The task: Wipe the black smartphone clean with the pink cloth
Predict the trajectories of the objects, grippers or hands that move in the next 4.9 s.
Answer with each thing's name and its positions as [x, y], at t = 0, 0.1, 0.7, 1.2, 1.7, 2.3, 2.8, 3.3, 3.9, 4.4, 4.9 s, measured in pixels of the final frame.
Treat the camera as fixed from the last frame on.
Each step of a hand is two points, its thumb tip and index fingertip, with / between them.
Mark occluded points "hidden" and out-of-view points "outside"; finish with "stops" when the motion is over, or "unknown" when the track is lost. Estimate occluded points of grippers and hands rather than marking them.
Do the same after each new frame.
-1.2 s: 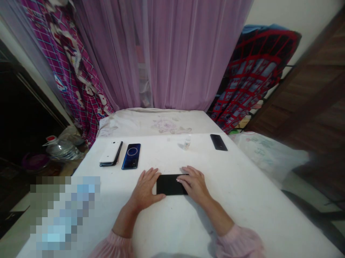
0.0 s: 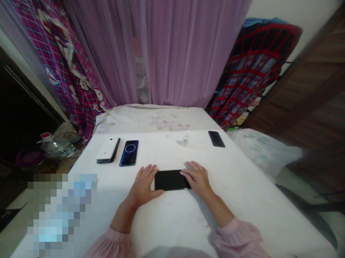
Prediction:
black smartphone: hidden [172, 179] [173, 182] [174, 183] stops
small pink cloth: [184, 173] [180, 174] [187, 185] [179, 175] [175, 166] [172, 175] [176, 173] [175, 164] [175, 164] [177, 164] [181, 170]
right hand: [183, 174]/[180, 173] [181, 174]/[177, 174] [184, 183]/[180, 184] [179, 173]/[175, 172] [175, 167]/[172, 168] [173, 173]/[169, 175] [174, 171]/[171, 173] [174, 164]/[171, 166] [175, 165]/[172, 166] [177, 165]/[174, 165] [179, 170]/[176, 171]

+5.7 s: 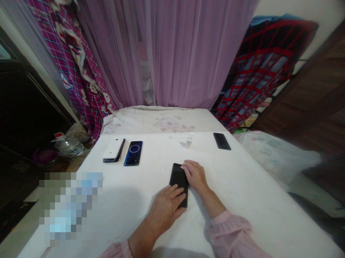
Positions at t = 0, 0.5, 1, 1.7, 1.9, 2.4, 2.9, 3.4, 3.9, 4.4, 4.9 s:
black smartphone: [178, 185] [178, 185] [175, 181] [175, 172] [175, 172] [176, 174] stops
small pink cloth: [184, 167] [185, 168] [192, 165] [186, 168] [184, 161] [187, 164] [188, 171] [185, 167] [180, 167] [181, 166] [183, 166]
left hand: [186, 209]/[187, 196] [186, 210]/[187, 197] [170, 199]/[172, 182] [179, 179]/[174, 164] [178, 179]/[174, 165] [178, 182]/[175, 167] [179, 185]/[176, 168] [174, 184]/[164, 166] stops
right hand: [184, 167]/[181, 167] [185, 169]/[182, 169] [192, 164]/[190, 163] [184, 166]/[182, 167] [184, 162]/[181, 162] [186, 165]/[183, 165] [187, 171]/[183, 171] [185, 167]/[182, 166] [180, 166]/[177, 167] [180, 166]/[177, 167] [183, 166]/[180, 168]

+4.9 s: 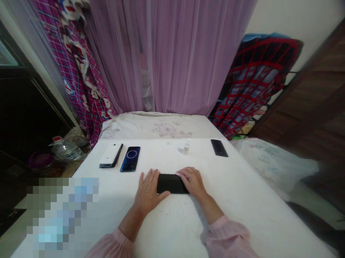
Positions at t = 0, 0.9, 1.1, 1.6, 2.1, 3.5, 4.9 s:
small pink cloth: [180, 173] [180, 172] [179, 176] [182, 175] [183, 177] [189, 175] [181, 174]
left hand: [168, 191]/[161, 173] [168, 190]/[160, 172] [168, 191]/[160, 172] [168, 190]/[160, 172] [168, 189]/[160, 172] [159, 193]/[157, 174] [168, 199]/[165, 179]
right hand: [180, 173]/[177, 174] [179, 172]/[177, 173] [179, 176]/[176, 177] [181, 175]/[178, 175] [182, 177]/[179, 177] [188, 174]/[186, 174] [182, 176]/[179, 175]

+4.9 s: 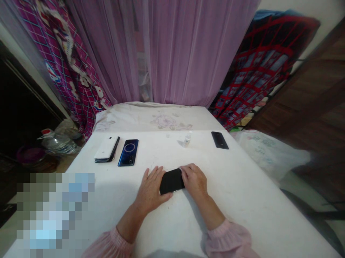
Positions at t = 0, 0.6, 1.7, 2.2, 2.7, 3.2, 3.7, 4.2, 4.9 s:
small pink cloth: [183, 168] [186, 168] [189, 175] [192, 175] [194, 177] [188, 176] [190, 173] [187, 171] [189, 170]
left hand: [169, 193]/[166, 172] [169, 193]/[166, 173] [168, 194]/[162, 171] [166, 195]/[161, 175] stops
right hand: [183, 170]/[180, 169] [186, 169]/[183, 168] [190, 177]/[187, 171] [195, 174]/[192, 176] [193, 178]/[190, 175] [189, 178]/[184, 176] [189, 175]/[185, 173] [187, 171]/[183, 169] [190, 169]/[186, 167]

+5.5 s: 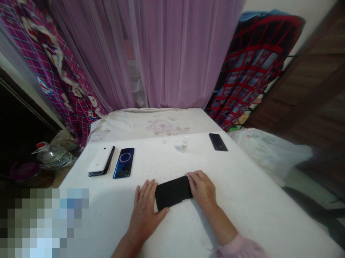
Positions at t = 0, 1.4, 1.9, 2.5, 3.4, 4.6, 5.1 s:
small pink cloth: [189, 176] [176, 187] [179, 190] [189, 188] [179, 198] [189, 182] [191, 192]
right hand: [188, 177]/[185, 176] [179, 187]/[175, 186] [183, 191]/[178, 188] [191, 190]/[185, 186] [182, 199]/[176, 195] [190, 183]/[186, 182] [191, 190]/[186, 190]

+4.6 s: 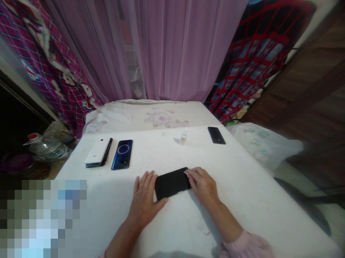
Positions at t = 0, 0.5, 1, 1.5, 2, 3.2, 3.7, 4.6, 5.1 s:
small pink cloth: [188, 173] [189, 183] [191, 176] [195, 177] [194, 175] [195, 177] [193, 169] [192, 168] [197, 180]
left hand: [163, 195]/[158, 176] [165, 196]/[159, 174] [165, 195]/[159, 174] [165, 194]/[172, 185] stops
right hand: [189, 174]/[185, 173] [190, 181]/[185, 180] [193, 178]/[187, 175] [194, 176]/[190, 174] [193, 175]/[189, 173] [194, 176]/[190, 174] [191, 168]/[187, 168] [190, 168]/[187, 167] [195, 178]/[191, 176]

